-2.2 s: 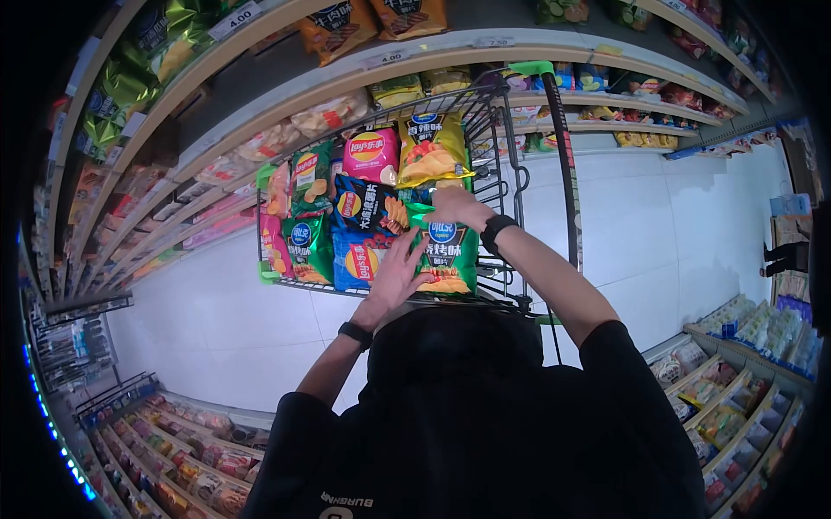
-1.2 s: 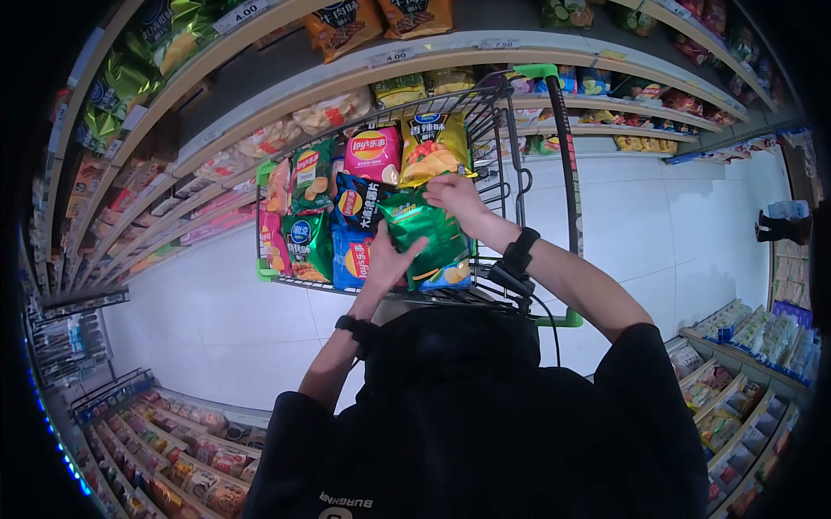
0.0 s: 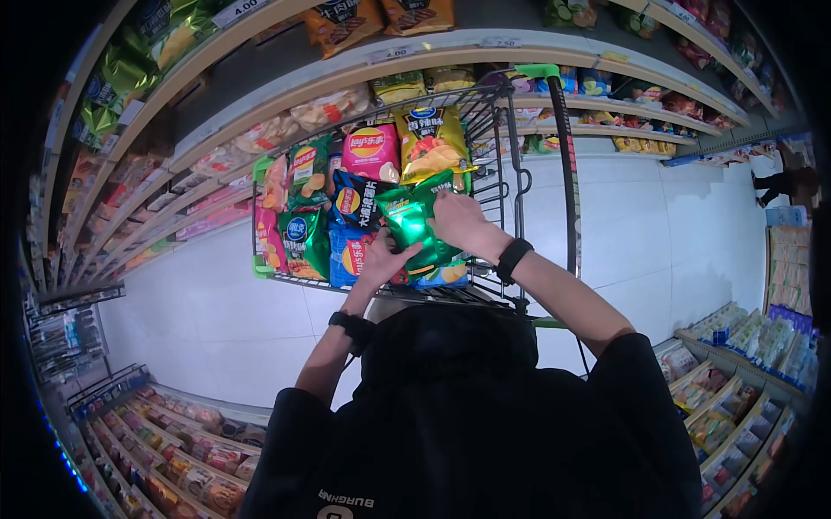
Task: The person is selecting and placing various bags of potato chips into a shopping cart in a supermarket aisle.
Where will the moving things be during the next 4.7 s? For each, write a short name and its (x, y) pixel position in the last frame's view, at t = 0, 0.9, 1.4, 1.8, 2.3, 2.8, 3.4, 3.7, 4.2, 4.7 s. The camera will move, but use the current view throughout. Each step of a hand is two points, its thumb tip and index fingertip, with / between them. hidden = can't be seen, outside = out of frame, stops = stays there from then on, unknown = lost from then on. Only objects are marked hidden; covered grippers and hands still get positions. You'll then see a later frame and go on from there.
green barbecue chip bag: (419, 223) (434, 244) (438, 250) (444, 246) (444, 242) (449, 248) (465, 251) stops
shopping cart with green trim: (408, 201) (408, 201) (408, 201) (408, 201) (408, 201) (408, 201) (408, 201) (405, 197) (403, 200) (394, 211)
left hand: (418, 247)/(399, 232) (415, 251)/(412, 243) (426, 251)/(407, 240) (446, 263)/(418, 238) (436, 262)/(409, 245) (409, 264)/(400, 258) (290, 281)/(290, 280) (282, 284)/(283, 279) (293, 283)/(287, 277) (293, 293)/(289, 285)
right hand: (425, 226)/(444, 186) (455, 239)/(440, 232) (441, 239)/(447, 182) (451, 249)/(440, 195) (445, 248)/(436, 204) (441, 263)/(434, 209) (350, 270)/(354, 259) (342, 291)/(346, 287) (342, 293)/(344, 291) (341, 306)/(342, 298)

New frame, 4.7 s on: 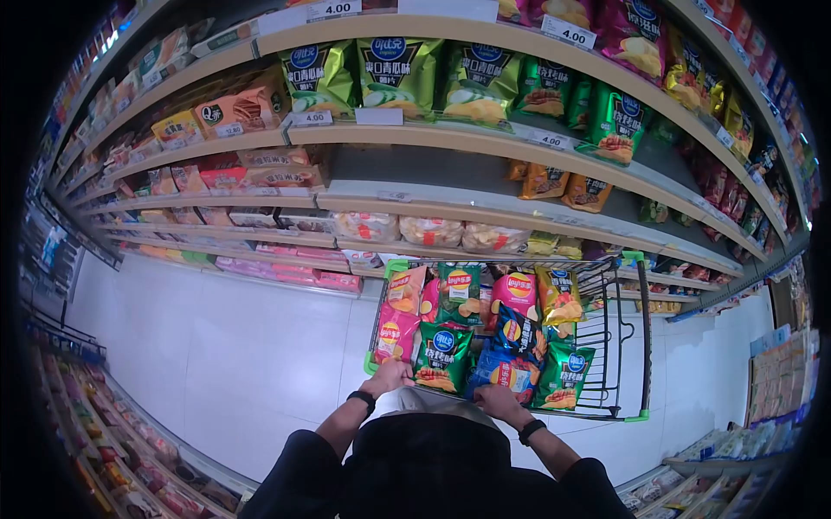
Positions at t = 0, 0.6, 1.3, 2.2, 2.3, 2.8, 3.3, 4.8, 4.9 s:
shopping cart with green trim: (506, 337) (503, 338) (502, 334) (514, 333) (516, 334) (535, 340) (527, 344) stops
left hand: (413, 385)/(408, 376) (408, 392)/(402, 385) (408, 392)/(401, 371) (408, 386)/(374, 372) (413, 388)/(383, 376) (438, 398)/(414, 387) (471, 299)/(450, 285) (552, 183)/(531, 164) (549, 182)/(528, 161)
right hand: (477, 405)/(479, 399) (474, 410)/(475, 404) (497, 382)/(501, 375) (644, 376)/(654, 361) (645, 377)/(654, 362) (657, 375)/(663, 360) (660, 324)/(667, 308) (579, 196)/(599, 181) (582, 197)/(603, 186)

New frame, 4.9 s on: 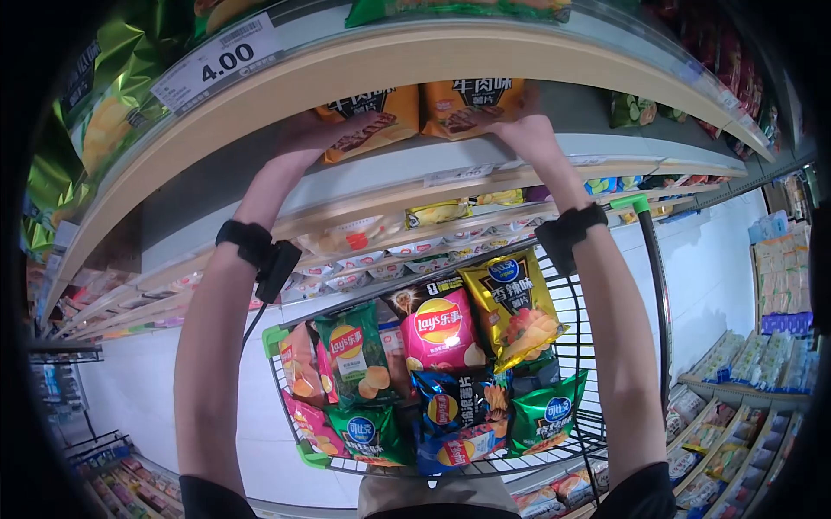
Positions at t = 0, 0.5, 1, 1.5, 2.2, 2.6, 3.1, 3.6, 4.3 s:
shopping cart with green trim: (458, 370) (458, 370) (466, 361) (462, 351) (464, 353) (472, 352) (497, 350) (533, 349) (564, 329)
left hand: (375, 120)/(337, 99) (372, 188)/(358, 157) (376, 488)/(376, 482) (394, 482)/(387, 477) (390, 482)/(382, 477) (394, 481)/(391, 475) (426, 482)/(431, 472) (467, 483)/(466, 479) (519, 462)/(514, 459)
right hand: (473, 120)/(517, 84) (482, 157)/(482, 104) (662, 350)/(686, 307) (666, 390)/(683, 366) (663, 413)/(679, 392) (670, 408)/(684, 388) (691, 383)/(702, 363) (707, 358)/(712, 338) (723, 335)/(727, 323)

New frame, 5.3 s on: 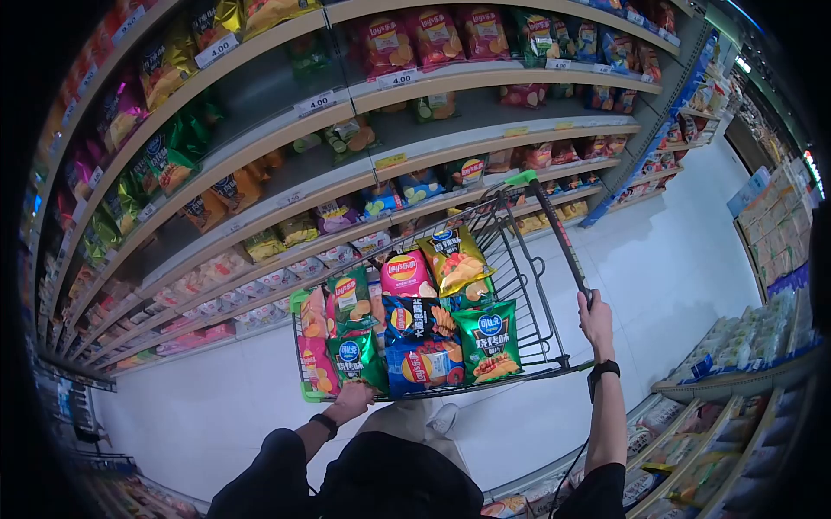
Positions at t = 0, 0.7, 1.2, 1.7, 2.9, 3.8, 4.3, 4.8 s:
shopping cart with green trim: (431, 309) (447, 284) (460, 273) (477, 270) (485, 258) stops
left hand: (366, 403)/(370, 400) (395, 380)/(397, 376) (406, 371)/(408, 370) (425, 356)/(420, 363) (441, 344)/(438, 351) (438, 346)/(435, 348) (458, 341)/(450, 336) (500, 275)/(493, 276)
right hand: (581, 294)/(588, 302) (586, 250)/(593, 259) (594, 246)/(598, 254) (607, 238)/(610, 244) (617, 238)/(621, 244) (617, 238)/(622, 240) (599, 148)/(606, 130) outside

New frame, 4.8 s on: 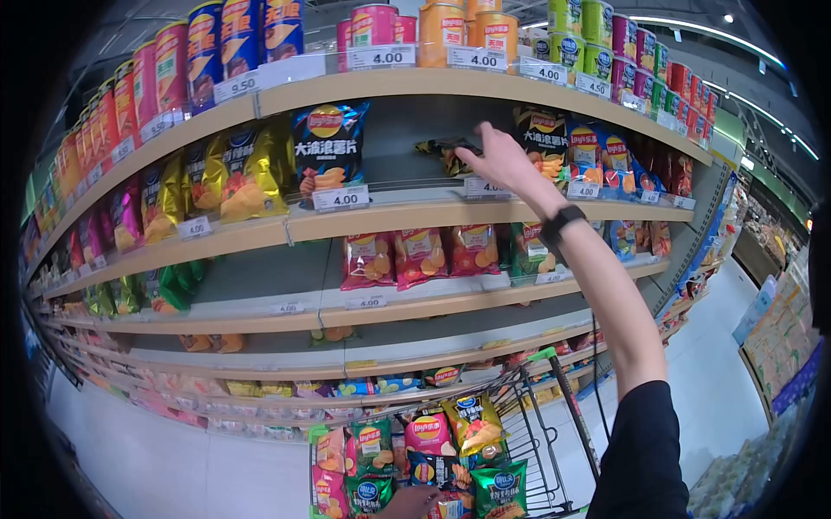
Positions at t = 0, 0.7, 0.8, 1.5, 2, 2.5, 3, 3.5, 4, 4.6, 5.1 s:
black and yellow Lay's chip bag: (451, 154) (453, 155) (450, 148) (404, 346) (422, 422) (437, 433) (441, 439) (431, 440) (413, 461) (376, 441) (398, 453)
left hand: (442, 500)/(437, 497) (444, 488)/(440, 484) (441, 483)/(437, 479) (404, 402)/(391, 378) (427, 445)/(414, 437) (439, 468)/(424, 444) (386, 478)/(381, 467) (381, 475)/(375, 471) (424, 466)/(403, 447) (376, 450)/(365, 436) (381, 461)/(364, 443)
right hand: (459, 153)/(480, 131) (449, 171)/(466, 157) (449, 162)/(470, 149) (427, 407)/(461, 341) (444, 449)/(451, 420) (453, 423)/(465, 390) (453, 393)/(453, 393) (453, 395)/(452, 395) (413, 444)/(410, 435) (440, 457)/(440, 449) (459, 447)/(459, 435)

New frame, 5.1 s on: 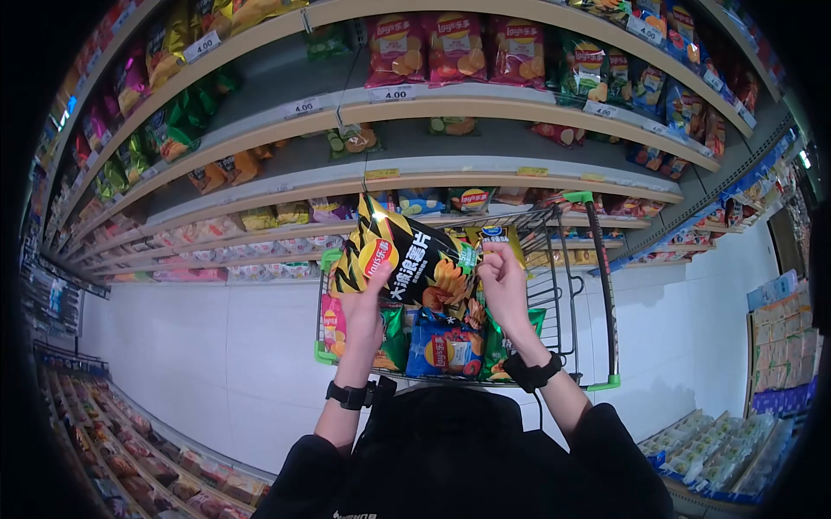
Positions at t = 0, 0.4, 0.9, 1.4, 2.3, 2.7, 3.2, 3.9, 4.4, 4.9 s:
black and yellow Lay's chip bag: (409, 263) (426, 273) (428, 272) (428, 270) (416, 274) (435, 275) (445, 258) (443, 259) (415, 247) (450, 253)
left hand: (387, 267)/(370, 246) (365, 253)/(364, 246) (363, 247)/(364, 253) (356, 248)/(359, 253) (391, 255)/(388, 255) (426, 258)/(420, 239) (432, 281)/(428, 253) (430, 275)/(422, 246) (418, 263)/(392, 242) (419, 262)/(411, 242)
right hand: (481, 265)/(482, 250) (495, 256)/(496, 250) (505, 251)/(505, 254) (505, 259)/(503, 264) (462, 289)/(478, 253) (422, 305)/(436, 261) (452, 256)/(463, 233) (446, 272)/(455, 242) (444, 277)/(470, 229) (457, 267)/(455, 250)

